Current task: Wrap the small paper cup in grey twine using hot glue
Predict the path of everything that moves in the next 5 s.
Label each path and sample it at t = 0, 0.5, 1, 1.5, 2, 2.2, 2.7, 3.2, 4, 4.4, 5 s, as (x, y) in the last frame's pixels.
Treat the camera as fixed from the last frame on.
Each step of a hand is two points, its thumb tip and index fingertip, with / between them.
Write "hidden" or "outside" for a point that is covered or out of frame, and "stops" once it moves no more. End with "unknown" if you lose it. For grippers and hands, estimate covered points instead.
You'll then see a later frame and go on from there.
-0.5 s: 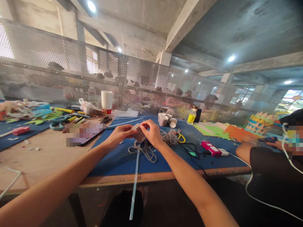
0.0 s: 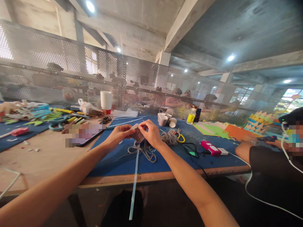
small twine-wrapped paper cup: (137, 134) (137, 134) (137, 134) (137, 134) (134, 128) (130, 126) (127, 125) (128, 126) (120, 122) (124, 123) (126, 123)
loose length of grey twine: (143, 151) (143, 151) (143, 151) (143, 151) (143, 151) (143, 151) (143, 151) (142, 149) (122, 127) (120, 152) (120, 152)
blue hot glue gun: hidden hidden hidden hidden (144, 140) (144, 140) (144, 140) (144, 140) (144, 140) (142, 138) (155, 123)
left hand: (137, 130)/(136, 132) (135, 130)/(135, 132) (135, 127)/(136, 130) (135, 128)/(135, 131) (130, 126)/(129, 126) (128, 124)/(126, 124) (124, 123)/(122, 123) (124, 123)/(122, 123) (117, 121)/(117, 121) (119, 122)/(119, 122) (123, 124)/(122, 123)
right hand: (139, 127)/(140, 128) (140, 127)/(140, 127) (139, 127)/(139, 128) (139, 127)/(139, 128) (151, 122)/(150, 122) (156, 123)/(154, 123) (153, 127)/(149, 127) (143, 139)/(143, 139) (124, 108)/(123, 109) (148, 140)/(148, 138) (151, 126)/(152, 126)

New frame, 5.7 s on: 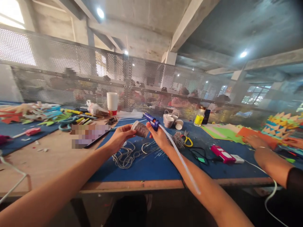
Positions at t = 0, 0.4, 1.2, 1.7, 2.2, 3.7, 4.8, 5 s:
small twine-wrapped paper cup: (140, 129) (140, 131) (144, 138) stops
loose length of grey twine: (125, 156) (125, 156) (125, 156) (125, 155) (125, 154) (134, 152) stops
blue hot glue gun: (153, 122) (152, 124) (157, 127) (157, 135) (167, 140) stops
left hand: (138, 131)/(136, 129) (137, 132)/(135, 130) (130, 136)/(130, 136) (121, 143)/(124, 143) (128, 136)/(127, 136) (138, 131)/(131, 132) (141, 133)/(140, 135) (140, 129)/(138, 132)
right hand: (147, 125)/(147, 124) (143, 130)/(145, 125) (156, 133)/(159, 128) (159, 140)/(159, 137) (155, 129)/(152, 128) (143, 132)/(142, 132) stops

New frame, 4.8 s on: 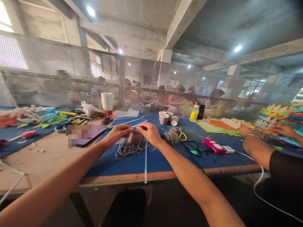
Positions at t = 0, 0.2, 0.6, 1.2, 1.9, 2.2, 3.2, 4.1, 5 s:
small twine-wrapped paper cup: (135, 137) (134, 135) (128, 133) (134, 135) (134, 134) (134, 135) (138, 137) (134, 132) (133, 131)
left hand: (135, 130)/(134, 132) (133, 126)/(132, 130) (124, 120)/(123, 125) (131, 124)/(131, 127) (134, 127)/(134, 128) (135, 131)/(135, 129) (135, 133)/(137, 131) (135, 131)/(137, 125) (135, 131)/(135, 124)
right hand: (137, 127)/(136, 129) (138, 127)/(138, 129) (145, 122)/(144, 121) (136, 127)/(135, 126) (134, 129)/(134, 130) (137, 127)/(135, 127) (142, 125)/(140, 123) (137, 130)/(133, 130) (136, 129)/(131, 129)

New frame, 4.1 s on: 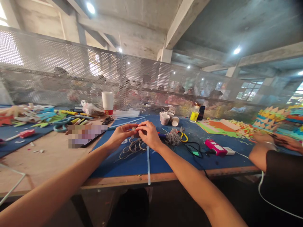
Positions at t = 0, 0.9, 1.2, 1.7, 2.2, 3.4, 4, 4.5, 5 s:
blue hot glue gun: (162, 136) (162, 136) (162, 136) (162, 136) (162, 136) (162, 136) (153, 132) (153, 129) (162, 115)
left hand: (138, 132)/(139, 126) (138, 132)/(138, 124) (138, 132)/(138, 125) (137, 133)/(134, 127) (136, 134)/(137, 128) (137, 133)/(134, 130) (133, 129)/(127, 126) (130, 127)/(126, 125) (130, 127)/(126, 125)
right hand: (139, 130)/(136, 131) (138, 130)/(134, 129) (139, 130)/(134, 129) (139, 131)/(134, 129) (139, 131)/(135, 129) (140, 130)/(137, 129) (153, 134)/(156, 132) (158, 131)/(158, 129) (158, 118)/(159, 119)

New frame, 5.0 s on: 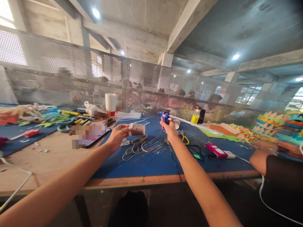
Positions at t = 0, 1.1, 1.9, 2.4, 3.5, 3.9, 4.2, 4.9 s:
blue hot glue gun: (165, 118) (146, 131) (145, 132) (144, 132) (146, 131) (147, 130) (147, 130) (153, 125)
right hand: (160, 120)/(161, 122) (142, 135)/(145, 136) (142, 137)/(145, 136) (142, 137)/(146, 136) (143, 135)/(147, 134) (144, 135)/(148, 133) (144, 134)/(148, 133) (149, 128)/(152, 131)

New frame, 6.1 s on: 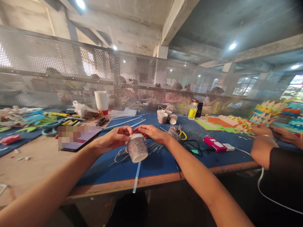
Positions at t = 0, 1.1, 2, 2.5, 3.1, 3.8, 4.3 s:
small twine-wrapped paper cup: (137, 148) (136, 154) (139, 147) (140, 145) (140, 144) (140, 143) (139, 139)
left hand: (131, 138)/(131, 134) (132, 143)/(132, 139) (135, 138)/(135, 139) (135, 137)/(135, 137) (133, 131)/(134, 135) (135, 136)/(134, 137) (134, 135)/(132, 135)
right hand: (138, 129)/(133, 132) (139, 136)/(140, 139) (142, 128)/(143, 131) (139, 131)/(141, 132) (138, 132)/(141, 133) (139, 132)/(141, 133) (140, 131)/(142, 132)

